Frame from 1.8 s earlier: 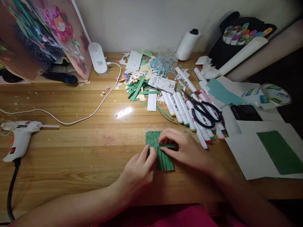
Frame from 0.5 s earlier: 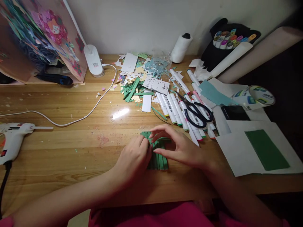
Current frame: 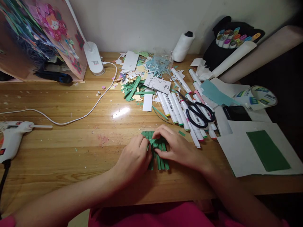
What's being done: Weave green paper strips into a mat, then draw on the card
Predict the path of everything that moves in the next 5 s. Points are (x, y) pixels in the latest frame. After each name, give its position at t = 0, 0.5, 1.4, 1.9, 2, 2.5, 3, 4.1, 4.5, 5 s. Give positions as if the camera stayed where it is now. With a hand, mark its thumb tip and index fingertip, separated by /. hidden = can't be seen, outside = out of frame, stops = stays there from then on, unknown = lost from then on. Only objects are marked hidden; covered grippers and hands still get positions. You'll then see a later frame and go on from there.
green paper strip: (154, 144) (156, 146) (158, 145) (161, 146) (160, 144) (161, 145) (161, 147) (161, 144) stops
left hand: (149, 146)/(149, 151) (154, 148)/(152, 148) (154, 159)/(155, 158) (164, 147)/(158, 148) (163, 145)/(156, 150) (157, 144)/(155, 150) (156, 144)/(154, 150) (158, 148)/(158, 151) (157, 143)/(155, 146) (158, 141)/(156, 145)
right hand: (159, 147)/(155, 142) (161, 134)/(158, 135) (162, 145)/(161, 145) (162, 138)/(164, 141) (163, 140)/(166, 137) (164, 149)/(164, 144) (164, 153)/(162, 145) (170, 125)/(166, 129) (165, 133)/(163, 132) (165, 143)/(166, 143)

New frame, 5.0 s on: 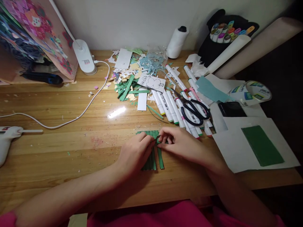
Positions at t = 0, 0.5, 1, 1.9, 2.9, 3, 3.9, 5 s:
left hand: (153, 141)/(152, 145) (153, 143)/(152, 146) (151, 167)/(156, 154) (156, 173)/(158, 157) (157, 174)/(158, 158) (157, 174)/(158, 158) (127, 104)/(127, 102) (143, 166)/(137, 149)
right hand: (161, 143)/(161, 142) (162, 142)/(163, 144) (160, 142)/(161, 140) (151, 147)/(153, 142) (162, 145)/(154, 143) (162, 145)/(154, 143) (162, 123)/(154, 127) (153, 144)/(151, 145)

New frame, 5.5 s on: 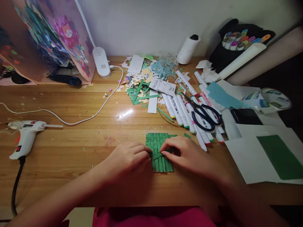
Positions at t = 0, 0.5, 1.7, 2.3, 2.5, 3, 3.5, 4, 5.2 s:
green paper strip: (160, 154) (160, 152) (159, 151) (161, 151) (160, 155) (157, 148) (158, 154) (157, 156) (164, 155)
left hand: (149, 159)/(148, 162) (147, 150)/(146, 154) (145, 146)/(150, 144) (152, 155)/(154, 153) (156, 155)/(154, 155) (152, 149)/(155, 152) stops
right hand: (164, 152)/(163, 155) (159, 155)/(160, 154) (156, 151)/(159, 152) (158, 154)/(159, 153) (167, 173)/(155, 157) (161, 166)/(155, 150) (159, 160)/(155, 152) (159, 164)/(156, 152) (164, 139)/(159, 144)

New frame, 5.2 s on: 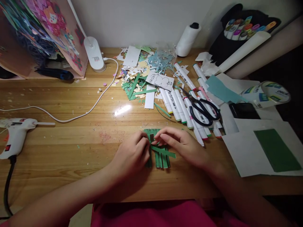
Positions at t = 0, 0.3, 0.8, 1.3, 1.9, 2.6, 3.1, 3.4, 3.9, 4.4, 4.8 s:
green paper strip: (160, 151) (158, 146) (157, 146) (158, 146) (160, 149) (156, 142) (162, 147) (161, 146) stops
left hand: (148, 145)/(151, 148) (150, 145)/(150, 148) (149, 145)/(154, 145) (149, 157)/(155, 152) (158, 147)/(155, 150) (156, 148)/(156, 148) (157, 148)/(156, 151) (157, 148)/(160, 146) (159, 162)/(160, 158) (159, 172)/(163, 160) (159, 171)/(162, 161)
right hand: (160, 135)/(155, 141) (158, 148)/(157, 147) (163, 145)/(160, 147) (160, 143)/(159, 144) (159, 155)/(157, 140) (163, 145)/(162, 142) (163, 133)/(164, 134) (169, 148)/(167, 148) (165, 149)/(164, 150) (160, 148)/(160, 146) (160, 148)/(156, 145)

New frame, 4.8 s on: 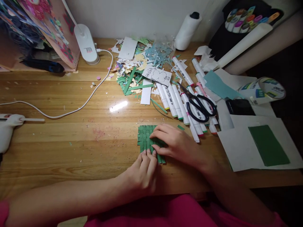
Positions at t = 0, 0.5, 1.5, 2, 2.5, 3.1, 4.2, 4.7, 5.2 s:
left hand: (154, 167)/(157, 157) (158, 148)/(154, 148) (159, 142)/(156, 142) (160, 143)/(156, 142) (161, 145)/(156, 142) (158, 144)/(156, 143) (158, 141)/(155, 141) (156, 141)/(155, 142) (153, 156)/(161, 150)
right hand: (155, 144)/(152, 141) (163, 147)/(161, 144) (166, 142)/(167, 142) (162, 140)/(167, 144) (169, 142)/(166, 140) (168, 141)/(166, 143) stops

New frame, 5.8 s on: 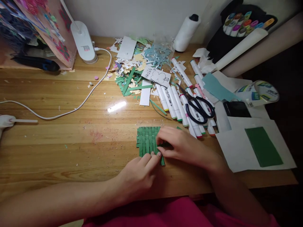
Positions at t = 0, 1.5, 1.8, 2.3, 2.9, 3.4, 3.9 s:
green woven paper mat: (150, 146) (150, 148) (149, 150) (150, 153) (151, 149) (149, 146) (150, 146)
green paper strip: (129, 81) (129, 81) (125, 81) (122, 84) (148, 137) (153, 149) (155, 149)
left hand: (153, 167)/(160, 157) (141, 124)/(138, 129) (129, 88)/(122, 83) (115, 89)/(122, 98) (143, 164)/(141, 142) (142, 166)/(141, 154) (138, 155)/(140, 158)
right hand: (160, 146)/(161, 147) (153, 140)/(149, 143) (154, 135)/(151, 139) (160, 135)/(153, 136) (157, 135)/(154, 134) (157, 146)/(157, 147) (157, 146)/(160, 147)

